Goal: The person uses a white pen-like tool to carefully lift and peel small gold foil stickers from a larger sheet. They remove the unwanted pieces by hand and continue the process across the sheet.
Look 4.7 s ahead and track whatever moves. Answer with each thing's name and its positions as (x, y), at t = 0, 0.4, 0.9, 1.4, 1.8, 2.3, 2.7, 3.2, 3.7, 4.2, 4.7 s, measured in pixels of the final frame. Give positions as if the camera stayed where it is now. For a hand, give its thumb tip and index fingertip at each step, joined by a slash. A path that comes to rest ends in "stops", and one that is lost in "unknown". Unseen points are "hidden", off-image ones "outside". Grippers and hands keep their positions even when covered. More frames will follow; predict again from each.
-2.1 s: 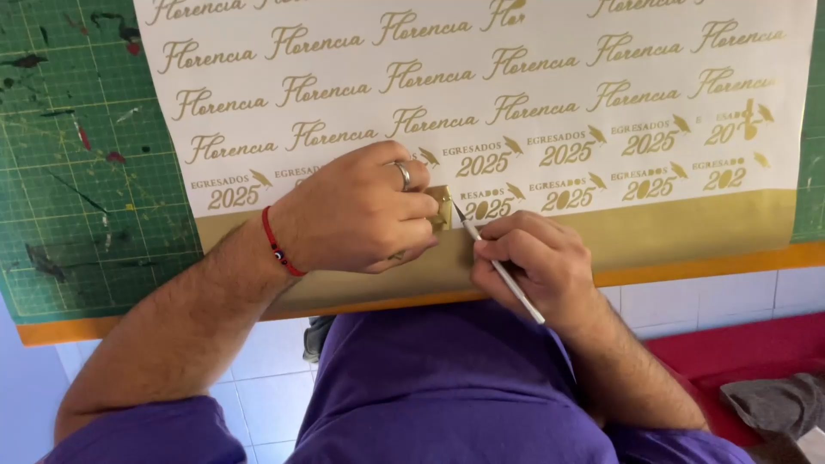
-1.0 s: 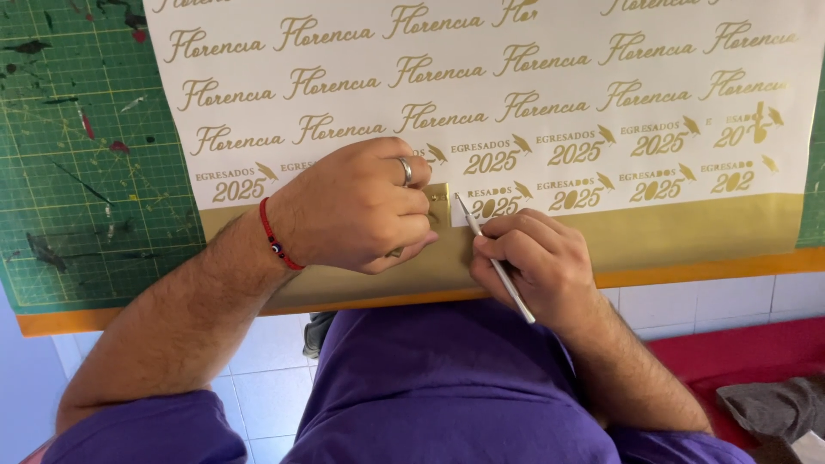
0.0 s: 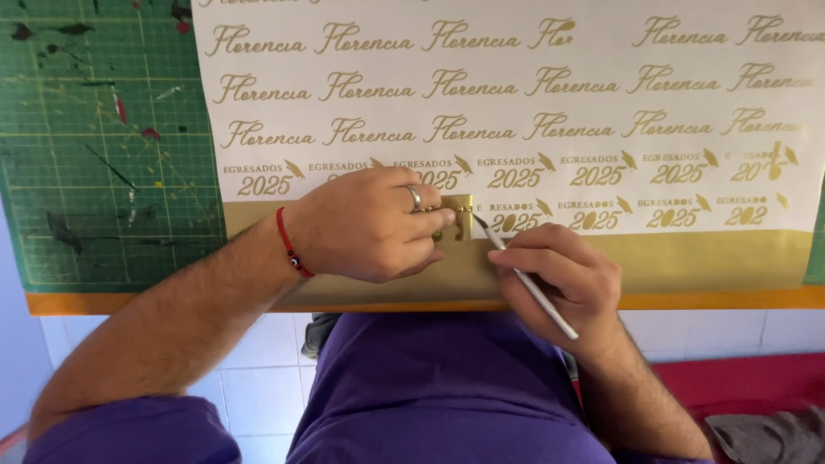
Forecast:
white craft knife: (526, 278) (523, 257) (526, 238) (537, 229) (544, 223) (538, 235) (537, 233) (538, 233) (543, 236) (492, 203) (467, 198)
right hand: (504, 261)/(496, 259) (508, 246)/(504, 241) (509, 227)/(510, 224) (511, 220)/(518, 215) (525, 218)/(531, 216) (516, 225)/(522, 224) (517, 223)/(521, 223) (518, 225)/(522, 224) (524, 230)/(528, 221) (469, 206)/(488, 234) (459, 199)/(474, 221)

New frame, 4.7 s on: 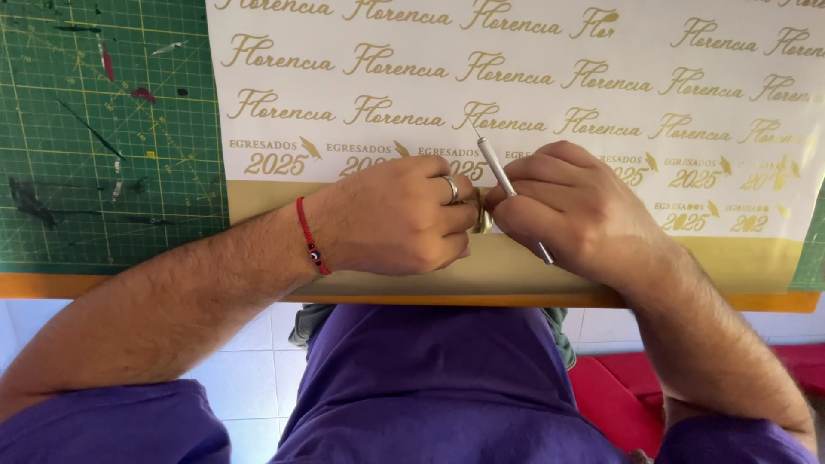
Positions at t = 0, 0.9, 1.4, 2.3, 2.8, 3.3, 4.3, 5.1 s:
white craft knife: (511, 195) (532, 146) (661, 185) (559, 262) (546, 259) (549, 260) (551, 257) (570, 244)
left hand: (482, 234)/(446, 233) (476, 230)/(437, 240) (480, 222)/(454, 234) (476, 230)/(459, 233) (470, 238)/(447, 230) (483, 258)/(502, 224) (485, 220)/(464, 234) (476, 219)/(451, 239)
right hand: (504, 196)/(515, 219) (505, 200)/(529, 198) (612, 216)/(600, 226) (520, 244)/(517, 223) (501, 235)/(497, 226) (502, 238)/(500, 230) (493, 265)/(498, 226) (562, 228)/(521, 215)

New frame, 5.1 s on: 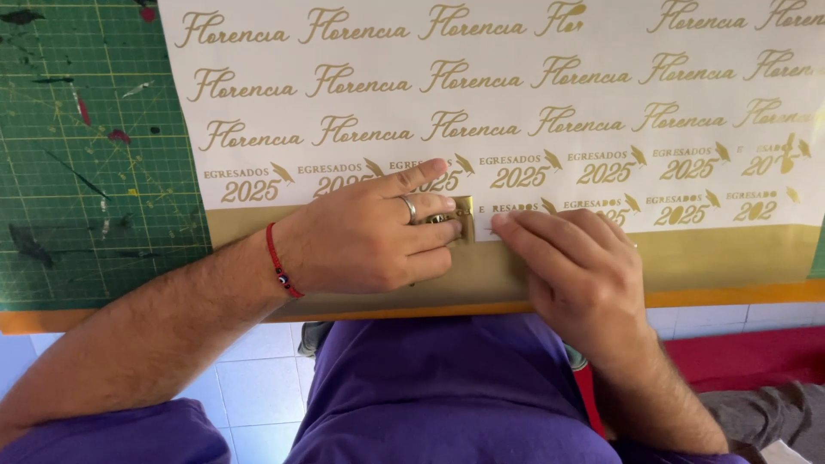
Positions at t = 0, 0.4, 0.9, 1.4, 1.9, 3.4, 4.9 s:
white craft knife: (549, 252) (558, 245) (552, 241) (546, 244) (550, 229) (565, 231) (635, 216)
right hand: (540, 235)/(497, 224) (500, 230)/(480, 222) (490, 223)/(476, 217) (487, 226)/(474, 215) (485, 217)/(465, 211) (525, 221)/(519, 208) (592, 211)/(589, 210)

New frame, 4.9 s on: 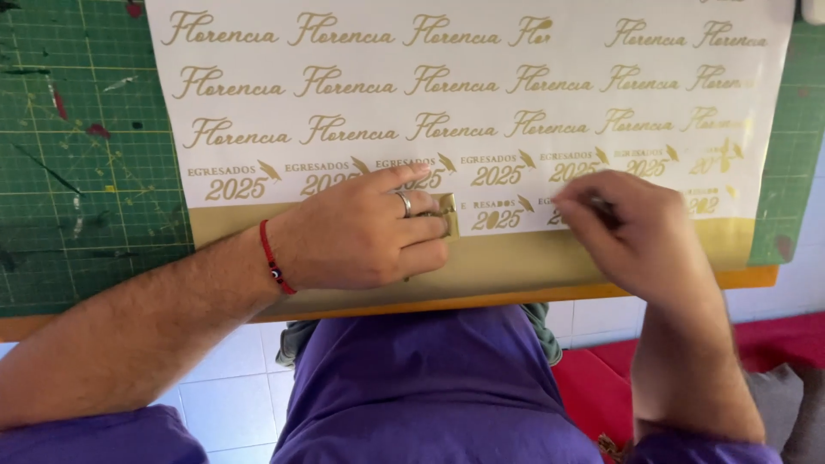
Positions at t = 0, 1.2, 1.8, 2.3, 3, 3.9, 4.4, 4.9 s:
white craft knife: (603, 208) (592, 190) (608, 187) (611, 152) (633, 208) (582, 252) (506, 262) (490, 262)
crumpled gold foil strip: (446, 215) (441, 217) (439, 218) (438, 221) (442, 220) (443, 218) (404, 238) (403, 235)
left hand: (437, 234)/(429, 249) (427, 227)/(417, 250) (426, 227)/(420, 248) (425, 229)/(416, 253) (427, 230)/(419, 250) (433, 239)/(441, 245) (447, 223)/(439, 215) (432, 210)/(429, 214)
right hand: (566, 204)/(563, 204) (550, 179)/(547, 178) (555, 174)/(538, 186) (535, 164)/(567, 166) (594, 212)/(593, 216) (573, 255)/(554, 247) (490, 257)/(473, 211) (470, 267)/(458, 214)

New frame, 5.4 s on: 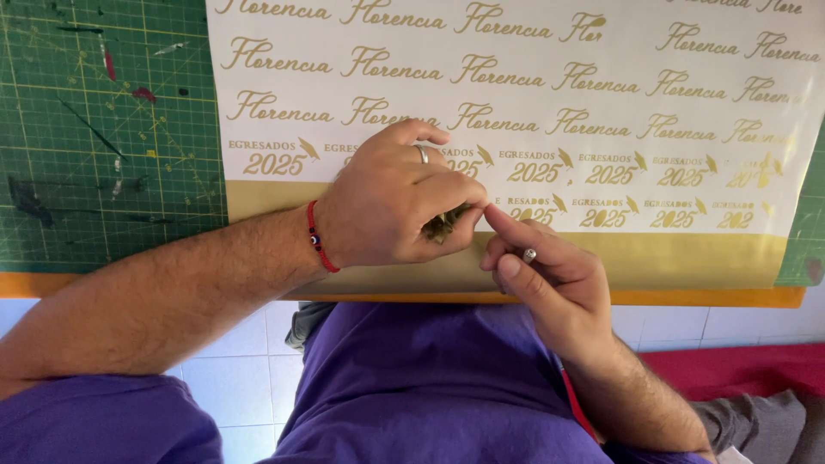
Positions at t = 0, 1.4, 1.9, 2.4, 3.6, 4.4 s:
white craft knife: (527, 258) (550, 239) (533, 232) (533, 227) (537, 218) (598, 156)
crumpled gold foil strip: (442, 224) (442, 206) (438, 204) (439, 203) (440, 207) (470, 204)
left hand: (473, 199)/(467, 208) (473, 196)/(469, 198) (477, 197)/(480, 199) (478, 201)/(474, 202) (482, 205)/(488, 197) (474, 204)/(475, 221)
right hand: (505, 264)/(493, 210) (523, 228)/(520, 222) (509, 220)/(507, 210) (515, 217)/(513, 214) (515, 206)/(513, 200) (591, 171)/(537, 188)

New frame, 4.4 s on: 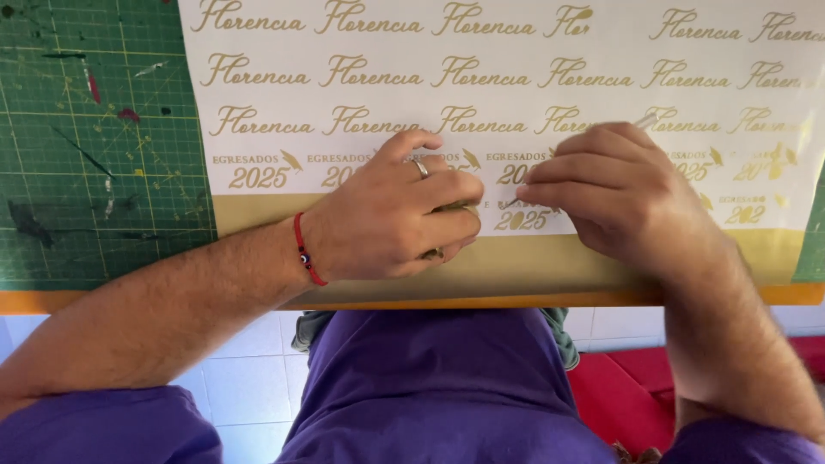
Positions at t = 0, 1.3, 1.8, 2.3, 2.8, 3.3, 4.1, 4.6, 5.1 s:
white craft knife: (586, 157) (558, 142) (559, 142) (558, 142) (612, 185) (593, 205) (621, 280) (629, 270) (633, 284)
crumpled gold foil strip: (451, 213) (463, 197) (466, 195) (464, 195) (463, 196) (468, 200) (467, 217) (475, 219) (461, 218)
left hand: (456, 212)/(457, 230) (477, 204)/(458, 229) (479, 204)/(461, 228) (476, 207)/(463, 228) (483, 213)/(459, 231) (476, 214)/(452, 237) (473, 240)/(450, 240) (466, 244)/(457, 239) (452, 244)/(442, 243)
right hand: (580, 173)/(523, 192) (557, 166)/(508, 180) (552, 164)/(508, 180) (552, 163)/(507, 179) (562, 213)/(539, 215) (490, 263)/(505, 211) (566, 256)/(626, 204) (570, 256)/(620, 197) (605, 272)/(622, 240)

